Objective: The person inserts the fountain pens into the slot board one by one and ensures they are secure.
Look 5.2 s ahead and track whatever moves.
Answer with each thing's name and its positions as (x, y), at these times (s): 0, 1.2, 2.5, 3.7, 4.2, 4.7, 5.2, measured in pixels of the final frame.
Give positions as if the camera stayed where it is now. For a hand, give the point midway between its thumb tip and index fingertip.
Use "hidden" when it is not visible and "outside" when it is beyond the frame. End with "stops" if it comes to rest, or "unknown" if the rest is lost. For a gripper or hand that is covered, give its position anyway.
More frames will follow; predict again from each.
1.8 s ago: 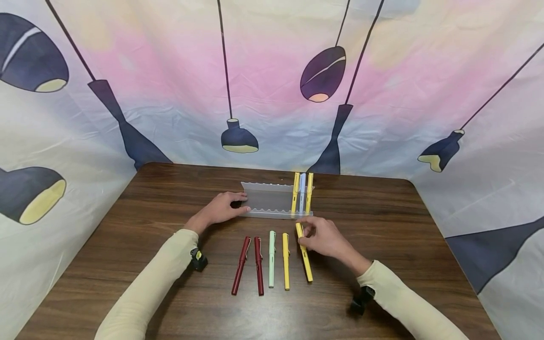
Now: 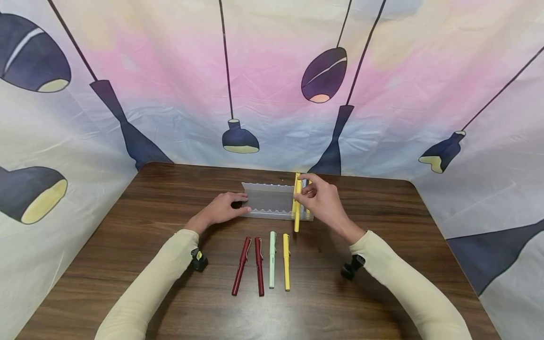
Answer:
yellow fountain pen: (298, 206) (291, 190) stops
right hand: (289, 187) (282, 174) (283, 179) (289, 189) (288, 210) (280, 230) (277, 235)

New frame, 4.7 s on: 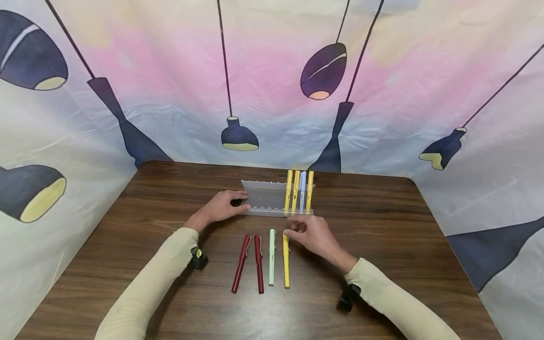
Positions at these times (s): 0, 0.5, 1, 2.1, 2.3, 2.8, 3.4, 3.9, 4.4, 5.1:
yellow fountain pen: (286, 260) (286, 260) (286, 259) (291, 255) (293, 250) (296, 236) (294, 220) (292, 207) (286, 196) (283, 187)
right hand: (279, 228) (277, 233) (274, 237) (278, 233) (280, 227) (283, 215) (281, 200) (281, 189) (277, 178) (275, 170)

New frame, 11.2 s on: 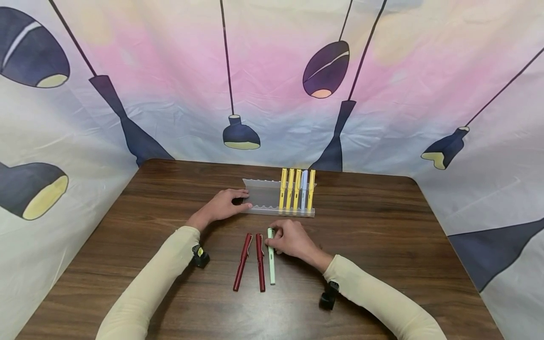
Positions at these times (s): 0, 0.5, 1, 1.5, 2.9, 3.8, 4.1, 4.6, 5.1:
mint green fountain pen: (271, 256) (273, 257) (276, 249) (282, 237) (282, 201) (279, 187) (277, 185) (276, 186) (275, 190)
right hand: (260, 236) (261, 236) (264, 227) (270, 216) (273, 181) (269, 167) (268, 167) (267, 170) (267, 174)

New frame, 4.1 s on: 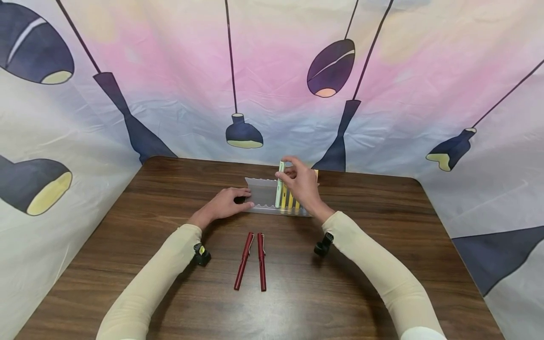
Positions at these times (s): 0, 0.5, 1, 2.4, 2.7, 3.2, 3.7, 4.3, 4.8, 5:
right hand: (271, 166) (269, 169) (270, 173) (274, 177) (274, 189) (270, 213) (259, 232) (251, 238) stops

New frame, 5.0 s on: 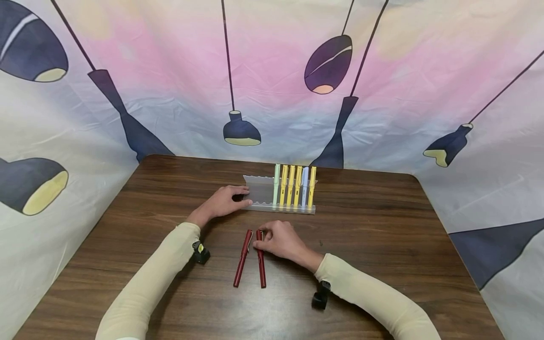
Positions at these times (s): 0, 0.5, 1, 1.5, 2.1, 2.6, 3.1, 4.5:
red fountain pen: (261, 259) (263, 259) (268, 251) (271, 238) (273, 217) (273, 203) (274, 194) (270, 183)
right hand: (248, 238) (251, 237) (256, 230) (259, 217) (262, 196) (263, 183) (264, 175) (263, 170)

